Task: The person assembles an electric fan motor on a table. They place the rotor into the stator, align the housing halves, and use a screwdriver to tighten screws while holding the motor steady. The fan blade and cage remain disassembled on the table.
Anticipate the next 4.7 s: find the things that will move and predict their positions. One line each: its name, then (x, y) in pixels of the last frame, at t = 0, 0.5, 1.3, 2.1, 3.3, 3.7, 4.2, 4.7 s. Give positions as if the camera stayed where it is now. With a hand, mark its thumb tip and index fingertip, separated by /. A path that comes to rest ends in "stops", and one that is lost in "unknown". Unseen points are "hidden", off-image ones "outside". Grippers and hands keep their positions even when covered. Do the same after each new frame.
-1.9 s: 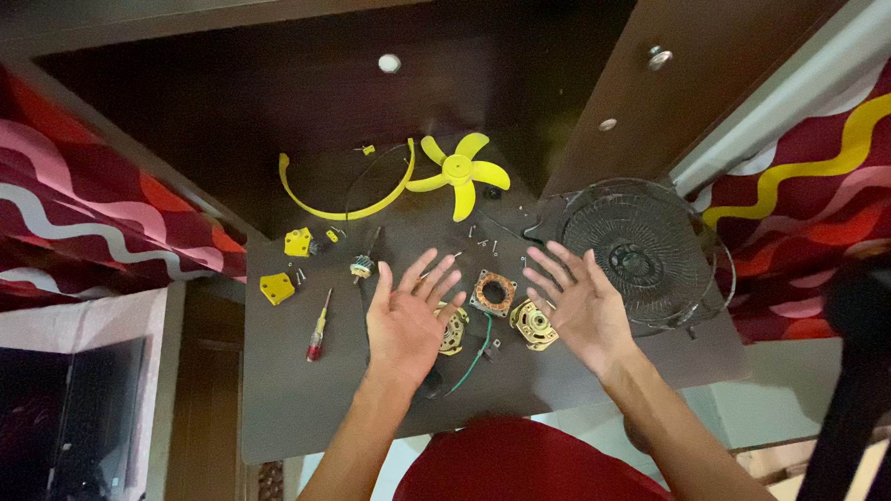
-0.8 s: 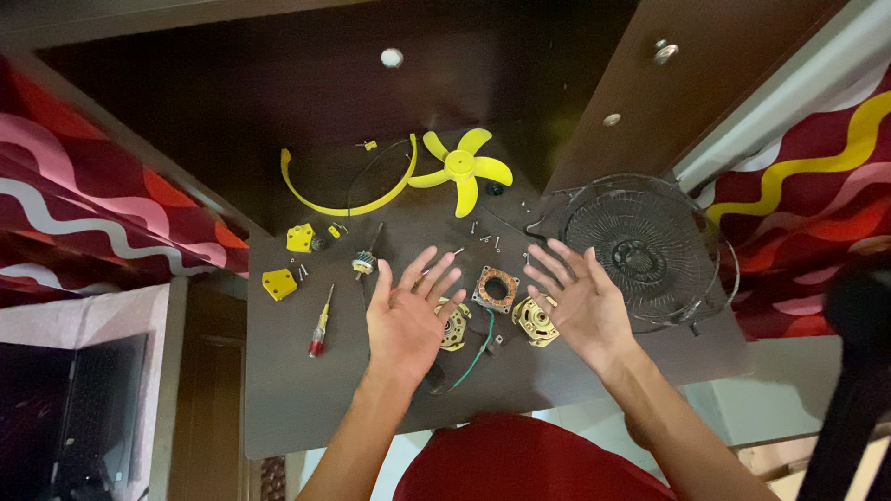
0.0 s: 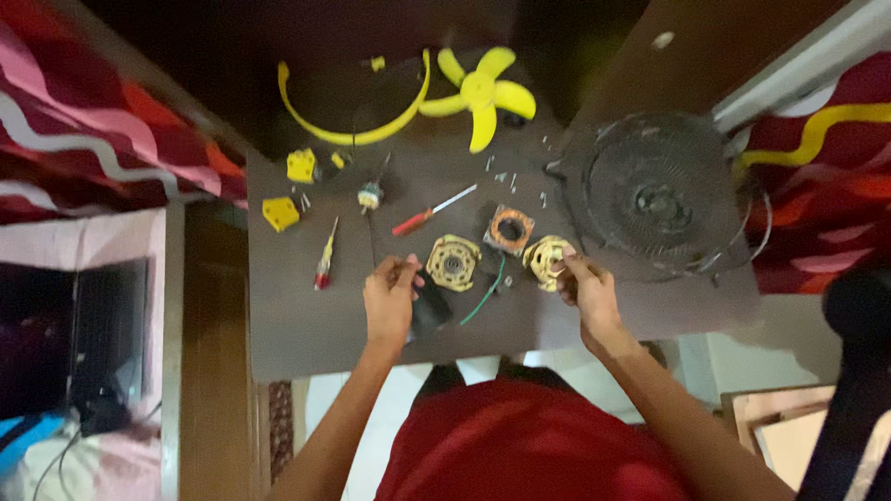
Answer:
copper-wound stator with wires: (510, 230) (510, 230) (510, 230) (510, 230) (466, 176) (470, 184) (482, 169) (494, 160)
brass motor housing half: (452, 263) (452, 263) (452, 263) (446, 249) (450, 238) (455, 237) (456, 242) (456, 244)
black plastic motor cover: (427, 303) (424, 292) (424, 295) (431, 323) stops
left hand: (413, 261)/(420, 269) (402, 267)/(404, 275) (441, 307)/(399, 266) (445, 285)/(433, 274) (444, 270)/(431, 226) (443, 251)/(436, 235) (440, 256)/(427, 235) (437, 258)/(432, 239)
right hand: (569, 254)/(557, 275) (566, 277)/(557, 290) (505, 277)/(520, 270) (506, 258)/(508, 251) (489, 243)/(519, 206) (488, 245)/(515, 206) (486, 252)/(513, 210) (507, 248)/(520, 208)

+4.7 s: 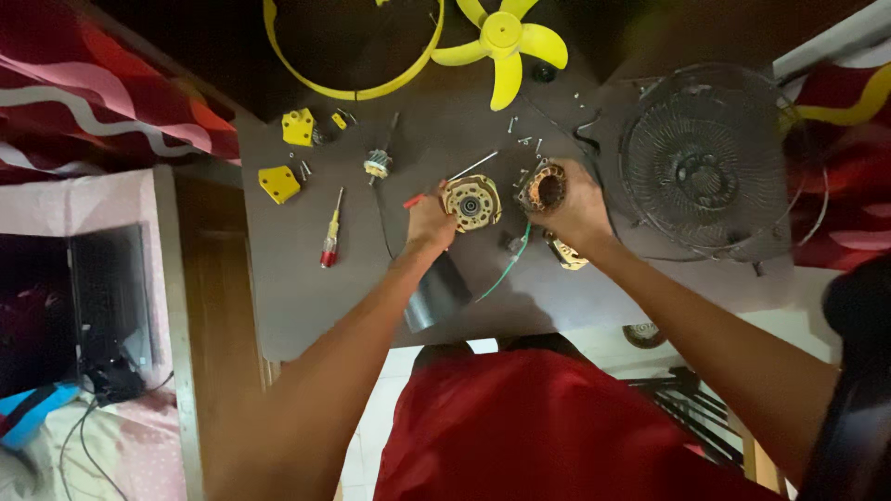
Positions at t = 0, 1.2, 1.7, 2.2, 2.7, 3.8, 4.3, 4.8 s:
copper-wound stator with wires: (546, 188) (545, 178) (524, 180) (495, 188) stops
left hand: (449, 214)/(444, 191) (492, 183)/(524, 211) (497, 240)/(495, 251) (493, 255)/(467, 241) (487, 258)/(462, 239) (488, 257)/(462, 239) (485, 256)/(457, 241) (479, 230)/(447, 215)
right hand: (530, 213)/(550, 165) (546, 192)/(550, 164) (523, 215)/(519, 155) (501, 217)/(490, 162) (501, 219)/(488, 163) (501, 214)/(485, 163) (497, 219)/(482, 167) (525, 218)/(525, 186)

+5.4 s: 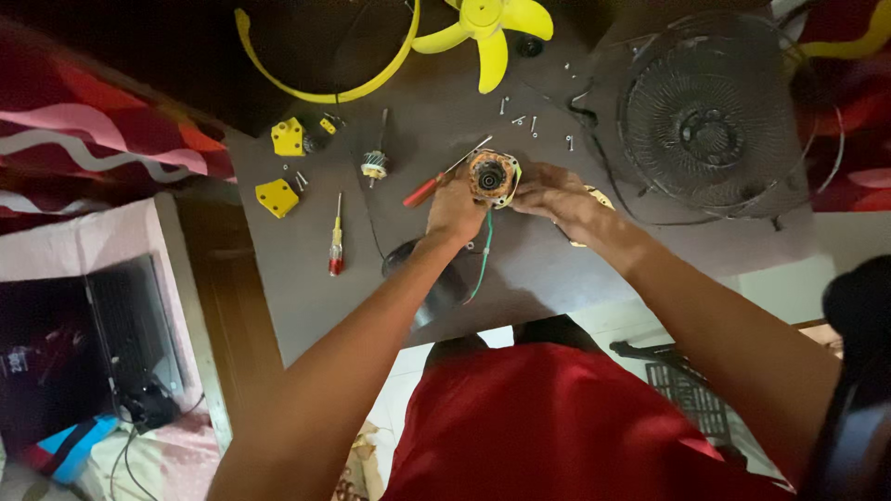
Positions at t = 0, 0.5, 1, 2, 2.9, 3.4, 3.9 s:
rotor with steel shaft: (374, 163) (374, 163) (374, 163) (374, 163) (378, 159) (375, 159) (458, 136)
left hand: (491, 196)/(475, 159) (488, 198)/(476, 163) (481, 186)/(468, 169) (475, 189)/(465, 174) (394, 167)/(345, 151) (391, 163)/(368, 172) (460, 152)/(454, 140)
right hand: (523, 201)/(524, 170) (519, 202)/(517, 168) (518, 161)/(516, 170) (520, 161)/(515, 156) (522, 185)/(522, 185) (531, 191)/(530, 193) (526, 146)/(509, 146)

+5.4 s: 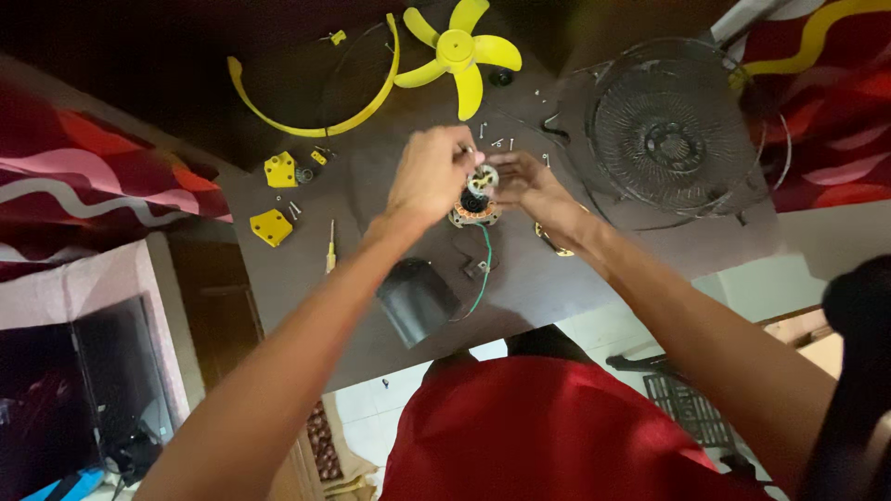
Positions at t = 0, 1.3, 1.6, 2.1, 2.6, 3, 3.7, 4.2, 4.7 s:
rotor with steel shaft: (482, 180) (479, 200) (481, 201) (483, 201) (478, 199) (481, 200) (481, 204) (484, 204) (477, 200)
brass motor housing half: (473, 214) (488, 206) (490, 206) (490, 206) (487, 204) (488, 205) (491, 206) (493, 208) (480, 208)
brass motor housing half: (560, 239) (560, 239) (560, 239) (560, 239) (560, 239) (560, 239) (560, 239) (560, 239) (561, 220)
left hand: (479, 156)/(469, 154) (468, 191)/(470, 192) (468, 200)/(471, 196) (467, 203)/(477, 195) (470, 199)/(470, 191) (465, 198)/(478, 186) (464, 202)/(464, 203) (469, 210)/(481, 185) (449, 238)/(436, 200)
right hand: (493, 194)/(491, 165) (487, 237)/(494, 196) (487, 239)/(496, 197) (485, 238)/(493, 195) (484, 237)/(492, 198) (485, 236)/(488, 194) (486, 239)/(494, 196) (486, 239)/(493, 193) (536, 238)/(576, 200)

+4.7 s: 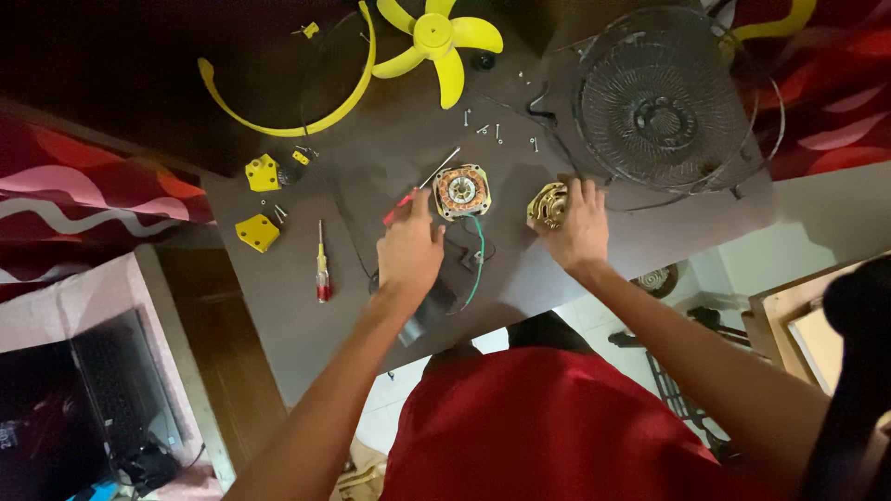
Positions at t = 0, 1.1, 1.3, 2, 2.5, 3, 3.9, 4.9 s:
brass motor housing half: (551, 206) (568, 158) (578, 143) (524, 141) (482, 145) (463, 169) (463, 172) (466, 177)
left hand: (440, 230)/(424, 193) (454, 211)/(447, 191) (464, 188)/(461, 169) (442, 171)/(443, 160) (465, 193)/(441, 107) (458, 214)/(439, 140) (456, 213)/(439, 142) (460, 218)/(443, 150)
right hand: (530, 224)/(569, 183) (616, 154)/(545, 163) (640, 132)/(540, 140) (535, 146)/(519, 115) (496, 190)/(481, 91) (469, 213)/(459, 131) (464, 214)/(464, 131) (469, 218)/(466, 137)

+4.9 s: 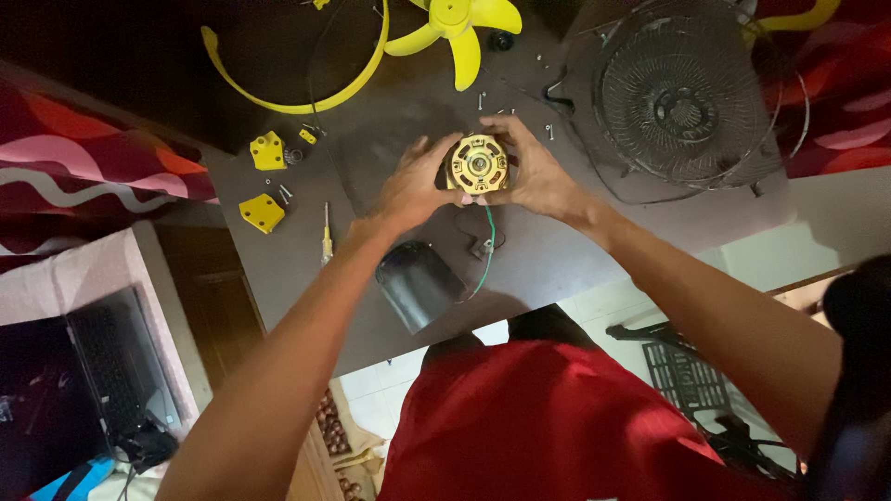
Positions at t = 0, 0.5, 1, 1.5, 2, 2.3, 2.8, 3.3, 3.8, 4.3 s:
right hand: (481, 207)/(482, 122) (482, 209)/(480, 127) (481, 210)/(480, 129) (481, 211)/(478, 131) (480, 213)/(479, 128) (477, 212)/(475, 124) (482, 213)/(481, 127) (485, 214)/(483, 125) (493, 210)/(490, 141) (493, 212)/(494, 146)

